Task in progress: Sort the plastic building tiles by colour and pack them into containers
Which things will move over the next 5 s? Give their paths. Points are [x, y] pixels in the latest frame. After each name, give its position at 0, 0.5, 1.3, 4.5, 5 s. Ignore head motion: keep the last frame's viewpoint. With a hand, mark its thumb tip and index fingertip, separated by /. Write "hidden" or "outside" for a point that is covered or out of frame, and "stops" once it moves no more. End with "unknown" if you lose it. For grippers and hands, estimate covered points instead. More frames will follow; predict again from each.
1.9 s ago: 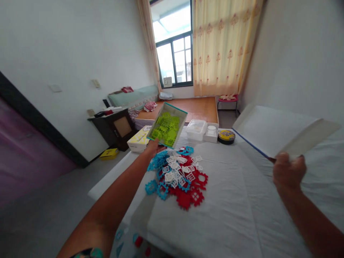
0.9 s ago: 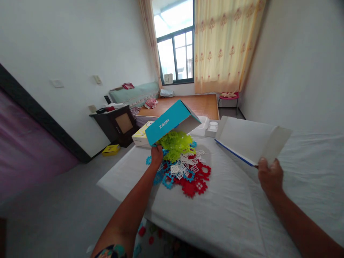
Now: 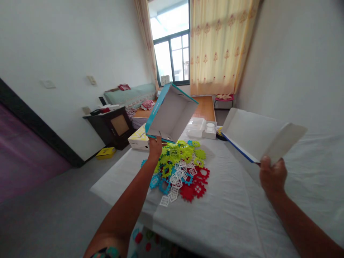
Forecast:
teal cardboard box: [171, 113] [227, 152] [229, 168] [255, 137] [255, 137]
blue box lid: [261, 137] [255, 129] [235, 152] [255, 128] [255, 128]
yellow patterned box lid: [139, 135] [139, 135] [139, 135] hidden [141, 123]
white cardboard box: [139, 144] [139, 144] [139, 144] [142, 145] [149, 141]
left hand: [160, 135]/[157, 132] [220, 166]/[220, 165] [211, 153]/[215, 154] [132, 140]/[137, 140] [142, 139]/[143, 143]
right hand: [263, 157]/[266, 157] [281, 163]/[276, 149] [254, 185]/[244, 172] unknown

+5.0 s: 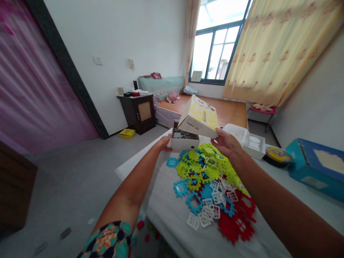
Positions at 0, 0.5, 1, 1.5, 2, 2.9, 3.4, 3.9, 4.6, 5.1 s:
yellow patterned box lid: [199, 117] [270, 156] [309, 178] [312, 181] [313, 181] [308, 181] [313, 183] [320, 175] [255, 137] [245, 144]
white cardboard box: [185, 139] [183, 131] [197, 127] [203, 133] [219, 134] [217, 128] [236, 132] [198, 116] [239, 167] [241, 171]
bunch of grey tiles: [184, 135] [180, 130] [189, 127] [198, 142] [210, 159] stops
left hand: [172, 133]/[172, 137] [176, 138]/[174, 137] [182, 140]/[179, 137] [187, 151]/[177, 135] [195, 154]/[186, 132] [189, 150]/[182, 128] [200, 151]/[198, 125] [185, 137]/[171, 123] [208, 148]/[207, 144] [199, 147]/[204, 149]
right hand: [216, 129]/[217, 129] [295, 183]/[293, 178] [326, 213]/[320, 206] [326, 213]/[323, 210] [325, 212]/[320, 205] [322, 213]/[314, 203] [324, 213]/[318, 205] [331, 213]/[326, 204] [273, 163]/[268, 154] [259, 165]/[254, 161]

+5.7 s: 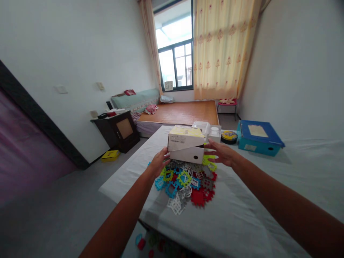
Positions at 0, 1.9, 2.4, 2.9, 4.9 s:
teal cardboard box: [259, 143] [259, 143] [259, 143] [254, 137] [254, 139]
yellow patterned box lid: [187, 134] hidden [293, 132] stops
white cardboard box: [187, 151] hidden [297, 146] stops
pile of mixed-colour tiles: [185, 183] [185, 183] [185, 183] [185, 183] [186, 163]

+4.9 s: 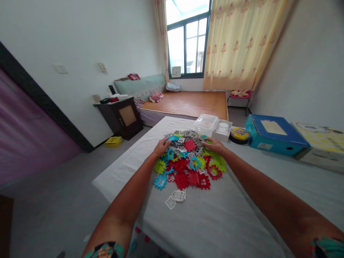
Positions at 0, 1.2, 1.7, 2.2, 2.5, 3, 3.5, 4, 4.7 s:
pile of mixed-colour tiles: [188, 161] [216, 179] [238, 183] [230, 181] [236, 179] [242, 175] [238, 180] stops
right hand: [201, 143]/[204, 141] [248, 162]/[242, 155] [286, 170]/[277, 166] [290, 168]/[279, 165] [308, 224]/[289, 205] [281, 224]/[271, 229] [284, 181]/[275, 173] [287, 179]/[280, 173] [283, 178]/[275, 174]

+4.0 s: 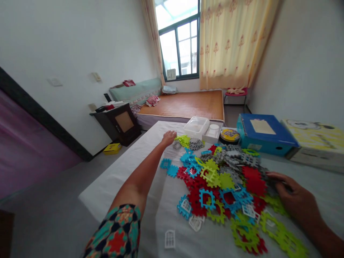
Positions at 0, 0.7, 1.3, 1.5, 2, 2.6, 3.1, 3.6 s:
pile of mixed-colour tiles: [226, 186] [226, 187] [231, 192] [232, 195] [221, 177] [228, 182] [229, 185] [229, 192]
left hand: [178, 134]/[178, 133] [197, 153]/[200, 144] [238, 196]/[250, 173] [194, 224]/[202, 190] [202, 224]/[214, 204] [184, 159]/[183, 150] [192, 157]/[193, 153] [183, 153]/[188, 152]
right hand: [276, 184]/[270, 177] [273, 182]/[265, 178] [274, 183]/[265, 178] [279, 183]/[270, 176] [238, 227]/[226, 211] [274, 155]/[266, 151] [254, 164]/[249, 157] [323, 170]/[317, 166]

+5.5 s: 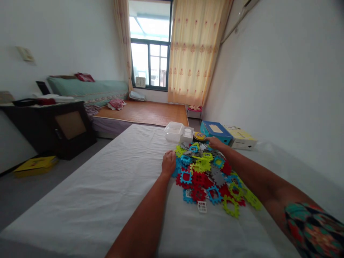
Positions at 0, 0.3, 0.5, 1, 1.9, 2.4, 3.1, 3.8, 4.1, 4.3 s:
grey square tile: hidden hidden hidden hidden [246, 159] [236, 151] stops
grey square tile: hidden hidden hidden hidden [229, 164] [229, 164] [229, 164] [230, 162] [230, 156] [230, 152]
left hand: [173, 153]/[177, 154] [175, 153]/[178, 154] [175, 154]/[178, 154] [181, 158]/[181, 155] [178, 158]/[177, 156] stops

